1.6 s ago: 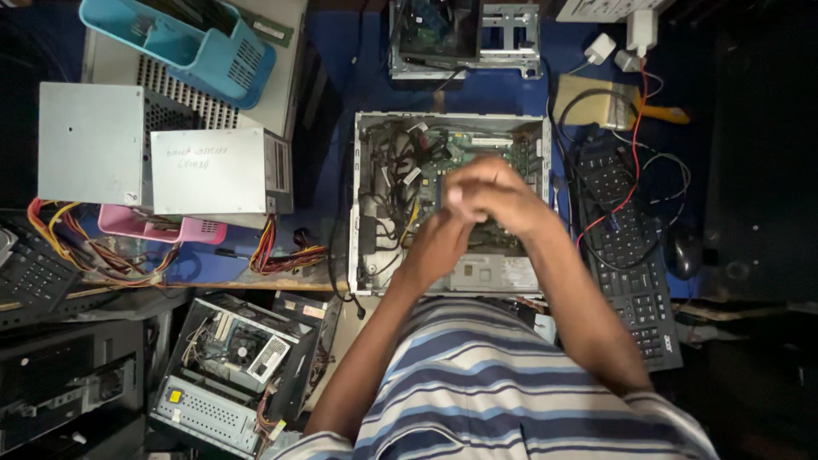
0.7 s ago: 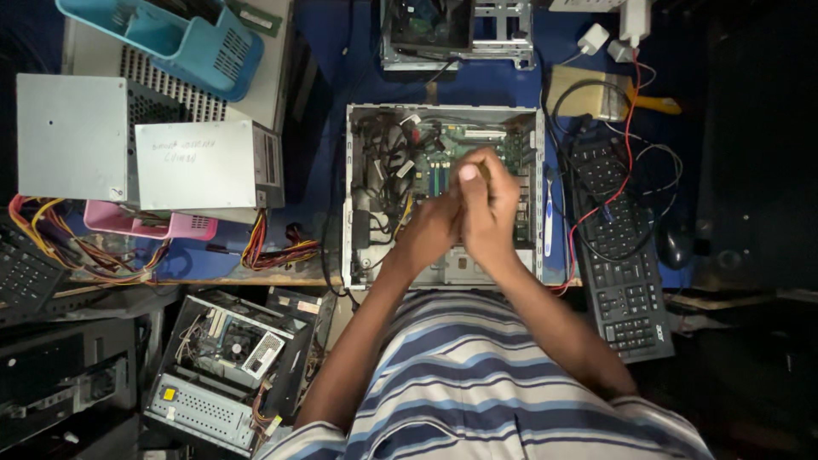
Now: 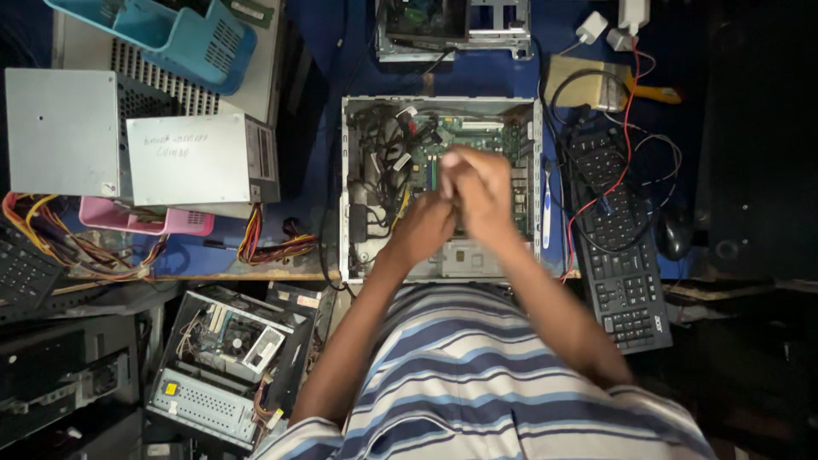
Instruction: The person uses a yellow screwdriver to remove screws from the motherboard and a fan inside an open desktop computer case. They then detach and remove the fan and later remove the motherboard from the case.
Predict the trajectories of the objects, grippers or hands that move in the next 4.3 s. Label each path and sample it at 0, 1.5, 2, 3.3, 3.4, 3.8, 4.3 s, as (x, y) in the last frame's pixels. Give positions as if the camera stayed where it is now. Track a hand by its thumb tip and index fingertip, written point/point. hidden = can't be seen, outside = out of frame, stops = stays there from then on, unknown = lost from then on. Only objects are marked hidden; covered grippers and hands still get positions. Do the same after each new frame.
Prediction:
left hand: (456, 212)/(454, 215) (460, 207)/(457, 206) (456, 210)/(457, 200) (459, 213)/(461, 198) (461, 218)/(459, 204) (462, 205)/(458, 205) (463, 203)/(462, 198)
right hand: (452, 158)/(453, 188) (445, 165)/(461, 188) (436, 181)/(454, 152) (413, 186)/(438, 171) (427, 168)/(446, 189) (437, 171)/(454, 189) (442, 159)/(471, 189)

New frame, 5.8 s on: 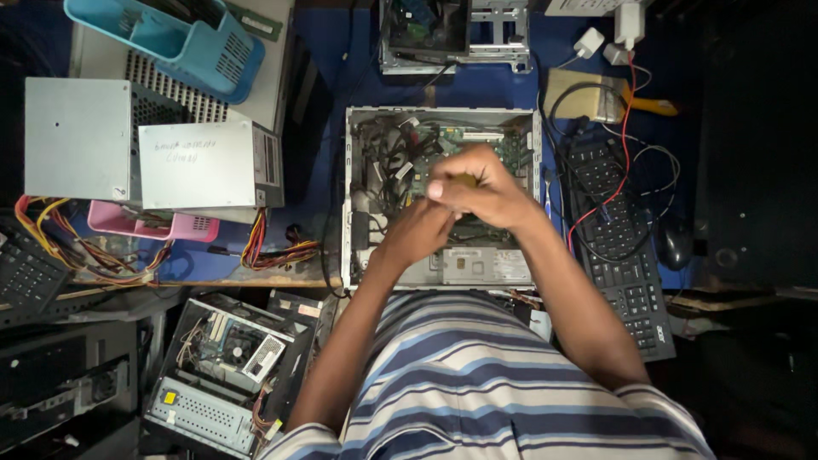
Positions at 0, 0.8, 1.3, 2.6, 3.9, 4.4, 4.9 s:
yellow screwdriver: (463, 184) (468, 182) (462, 187) (463, 184) (453, 183) (447, 175) (458, 185)
right hand: (430, 190)/(454, 208) (446, 176)/(450, 178) (442, 173)/(443, 182) (440, 178)/(446, 189) (427, 182)/(440, 182) (427, 173)/(434, 169) (465, 171)/(457, 198)

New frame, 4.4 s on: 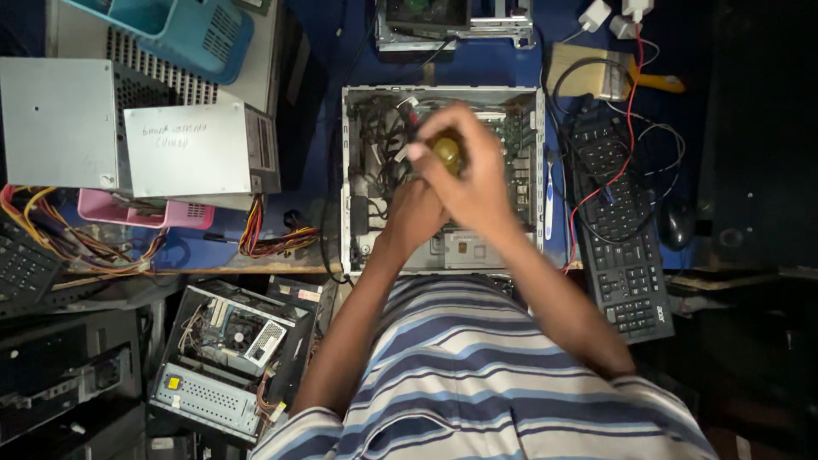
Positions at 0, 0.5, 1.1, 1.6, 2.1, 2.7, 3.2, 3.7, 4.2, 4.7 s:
yellow screwdriver: (446, 155) (458, 166) (469, 176) (458, 165) (467, 146) (462, 123) (494, 123) (494, 116) (488, 113) (483, 125)
left hand: (455, 194)/(452, 185) (460, 197)/(465, 192) (461, 187)/(461, 175) (461, 193)/(458, 184) (465, 181)/(463, 172) (464, 164)/(459, 157) (463, 150)/(466, 144) (476, 148)/(474, 139) (473, 148)/(469, 142) (471, 148)/(475, 130)
right hand: (425, 154)/(433, 149) (467, 151)/(457, 180) (436, 151)/(448, 166) (479, 128)/(479, 125) (470, 200)/(457, 172) (489, 145)/(480, 90) (502, 116)/(485, 125) (500, 100)/(487, 114) (490, 96)/(476, 115) (491, 68)/(489, 101)

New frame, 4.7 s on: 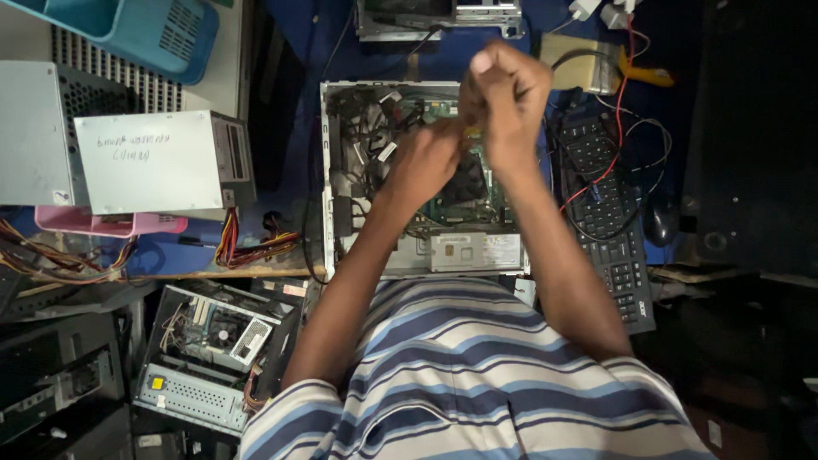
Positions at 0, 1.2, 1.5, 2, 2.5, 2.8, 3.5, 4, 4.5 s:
yellow screwdriver: (473, 121) (476, 102) (467, 116) (479, 96) (479, 90) (471, 108) (468, 104) (469, 111) (480, 105)
right hand: (481, 63)/(479, 98) (447, 82)/(461, 93) (456, 79)/(480, 112) (456, 58)/(461, 88) (457, 71)/(466, 81) (452, 55)/(478, 95) (452, 53)/(475, 92) (466, 68)/(494, 107) (462, 64)/(469, 96)

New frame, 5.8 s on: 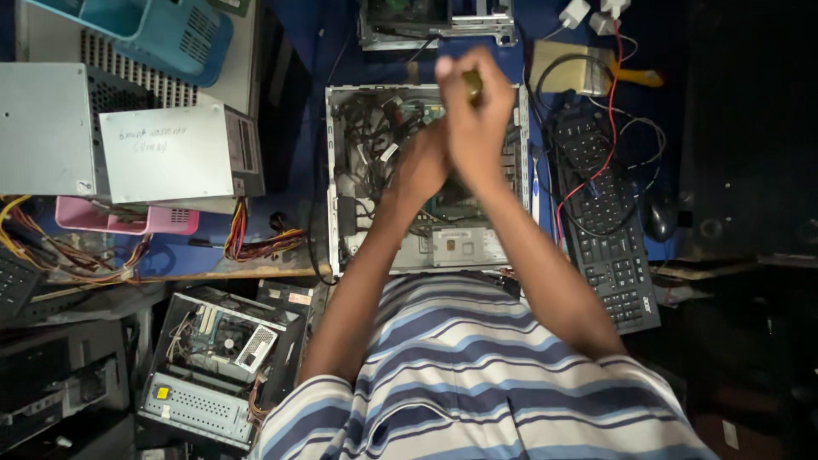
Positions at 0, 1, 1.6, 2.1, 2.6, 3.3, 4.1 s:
yellow screwdriver: (470, 96) (457, 106) (462, 113) (478, 87) (469, 87) (473, 86) (476, 99)
right hand: (443, 64)/(455, 94) (433, 58)/(454, 84) (444, 57)/(473, 95) (452, 47)/(463, 72) (449, 74)/(465, 65) (453, 70)/(453, 81) (450, 67)/(443, 79)

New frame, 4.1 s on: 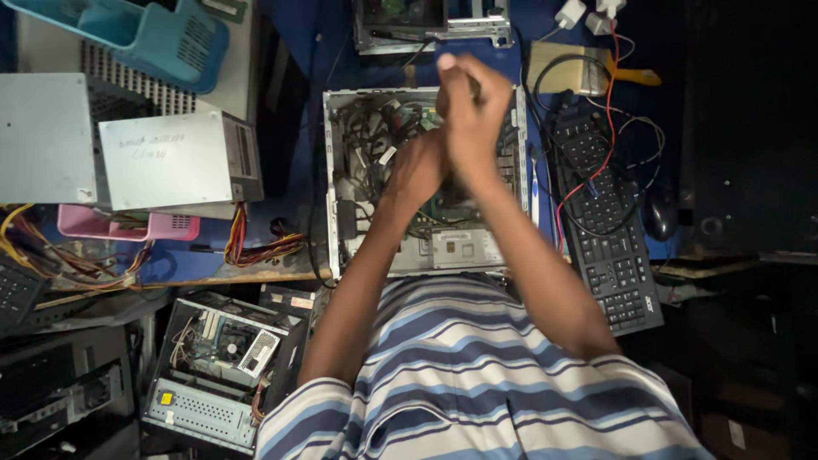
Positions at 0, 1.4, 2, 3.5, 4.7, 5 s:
yellow screwdriver: (469, 100) (541, 102) (570, 120) (559, 122) (543, 108) (530, 118)
left hand: (447, 144)/(448, 143) (471, 180)/(450, 130) (462, 203)/(463, 159) (460, 204)/(458, 164) (505, 144)/(521, 127) (517, 138)/(516, 132)
right hand: (442, 69)/(435, 81) (551, 43)/(571, 86) (609, 63)/(617, 106) (590, 68)/(597, 110) (538, 60)/(543, 87) (547, 71)/(570, 105)

